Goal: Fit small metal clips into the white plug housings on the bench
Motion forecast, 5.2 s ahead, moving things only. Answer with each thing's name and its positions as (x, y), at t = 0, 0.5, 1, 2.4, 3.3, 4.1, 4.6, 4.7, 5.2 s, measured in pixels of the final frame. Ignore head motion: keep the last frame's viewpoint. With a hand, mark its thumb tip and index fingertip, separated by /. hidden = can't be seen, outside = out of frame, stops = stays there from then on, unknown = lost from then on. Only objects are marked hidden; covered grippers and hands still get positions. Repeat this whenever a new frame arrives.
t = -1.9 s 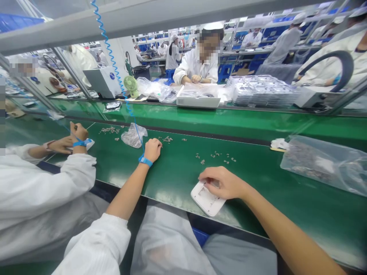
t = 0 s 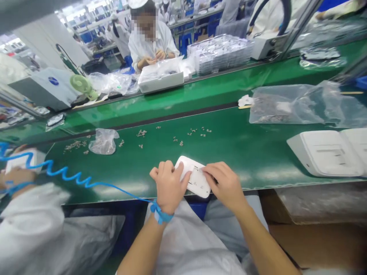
white plug housing: (193, 176) (191, 176) (190, 174) (25, 177) stops
white plug housing: (321, 153) (321, 153) (321, 153) (259, 153) (205, 155) (204, 174) (202, 176) (202, 176) (205, 177)
left hand: (188, 171)/(184, 166) (189, 173)/(184, 169) (188, 172)/(183, 168) (147, 148)/(152, 144) (223, 171)/(221, 172) (192, 161)/(196, 161) (189, 161)/(193, 162) (190, 161)/(193, 163) (191, 164)/(194, 163)
right hand: (206, 173)/(200, 171) (202, 171)/(196, 172) (203, 173)/(197, 172) (239, 167)/(248, 163) (217, 171)/(210, 168) (203, 162)/(202, 166) (197, 165)/(197, 168) (197, 165)/(197, 168) (198, 165)/(197, 165)

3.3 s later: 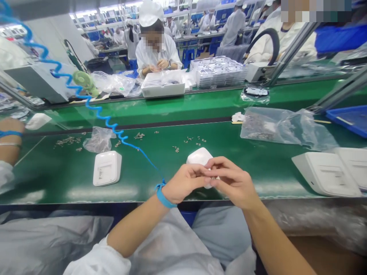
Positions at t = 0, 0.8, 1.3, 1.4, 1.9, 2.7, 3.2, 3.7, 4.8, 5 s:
white plug housing: (200, 163) (197, 181) (194, 183) (194, 183) (197, 183) (191, 180) (189, 183) (182, 178) stops
left hand: (215, 179)/(213, 179) (186, 167)/(190, 168) (184, 167)/(188, 169) (184, 167)/(188, 169) (185, 170)/(189, 170) (186, 173)/(189, 168) (179, 171)/(180, 171) (137, 149)/(139, 150) (169, 148)/(171, 148) (171, 152)/(173, 153)
right hand: (210, 179)/(204, 175) (197, 170)/(196, 173) (191, 172)/(191, 175) (191, 171)/(191, 175) (192, 172)/(191, 171) (195, 173)/(192, 176) (189, 172)/(185, 171) (167, 162)/(165, 164) (172, 144)/(178, 150) (171, 145)/(179, 153)

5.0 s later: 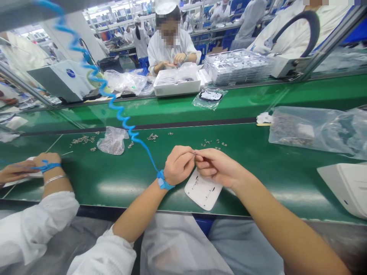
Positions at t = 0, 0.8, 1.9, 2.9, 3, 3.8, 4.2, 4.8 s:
small metal clip: (195, 154) (197, 162) (202, 166) (206, 167) (206, 170) (208, 175) (210, 177) (230, 172)
left hand: (192, 158)/(195, 159) (198, 160)/(197, 162) (203, 173)/(200, 173) (205, 172)/(203, 173) (207, 174)/(203, 175) (208, 175)/(203, 176) (208, 189)/(205, 195) (203, 165)/(209, 167)
right hand: (194, 150)/(202, 160) (202, 162)/(197, 164) (206, 172)/(204, 171) (209, 171)/(213, 171) (209, 176)/(213, 174) (215, 181)/(208, 182) (209, 180)/(208, 181) (235, 179)/(231, 177)

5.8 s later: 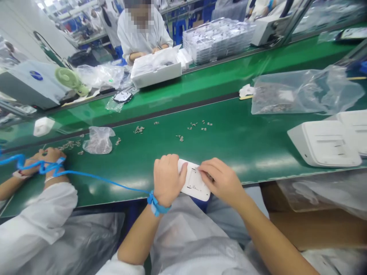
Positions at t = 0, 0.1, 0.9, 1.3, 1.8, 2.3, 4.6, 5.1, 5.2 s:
small metal clip: hidden hidden hidden hidden hidden hidden (243, 168) (251, 174) (263, 189)
left hand: (184, 163)/(179, 165) (184, 164)/(183, 165) (189, 171)/(186, 169) stops
right hand: (203, 172)/(198, 171) (202, 173)/(197, 173) (201, 172)/(195, 172) (201, 175)/(197, 179) (202, 176)/(195, 178) (202, 172)/(198, 168) (250, 177)/(248, 167) (260, 183)/(260, 176) (257, 194)/(263, 189)

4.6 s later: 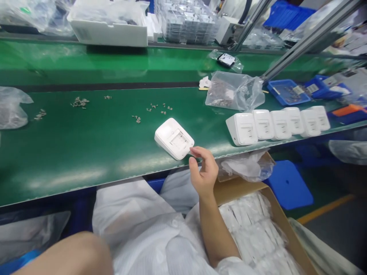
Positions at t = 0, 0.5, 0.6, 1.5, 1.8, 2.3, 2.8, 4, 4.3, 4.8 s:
white plug housing: (174, 138) (174, 138) (174, 138) (174, 138) (176, 138) (174, 140) (173, 141) (175, 142) (173, 142) (129, 151)
small metal clip: (190, 150) (194, 155) (200, 166) (184, 155) (188, 145) (179, 133) (178, 133) hidden hidden hidden
right hand: (193, 157)/(193, 149) (199, 162)/(200, 157) (196, 171)/(199, 166) (188, 159)/(184, 155) (190, 148)/(194, 139) (185, 136)/(179, 136) (183, 136)/(178, 136) (186, 137)/(183, 128) (182, 138)/(179, 134) (165, 112)/(163, 116)

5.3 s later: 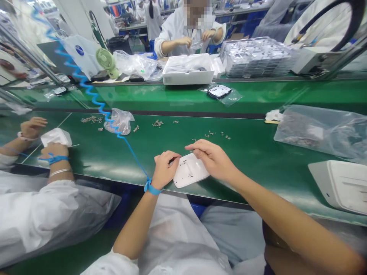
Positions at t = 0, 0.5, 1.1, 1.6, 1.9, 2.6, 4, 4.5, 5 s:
white plug housing: (190, 170) (186, 175) (184, 175) (188, 174) (185, 173) (186, 174) hidden hidden hidden
left hand: (177, 159)/(181, 160) (176, 164)/(180, 162) (177, 164)/(179, 166) (178, 165)/(179, 165) stops
right hand: (196, 150)/(187, 151) (183, 162)/(181, 163) (182, 163)/(183, 165) (183, 165)/(183, 163) (186, 164)/(185, 168) (187, 165)/(186, 171) unknown

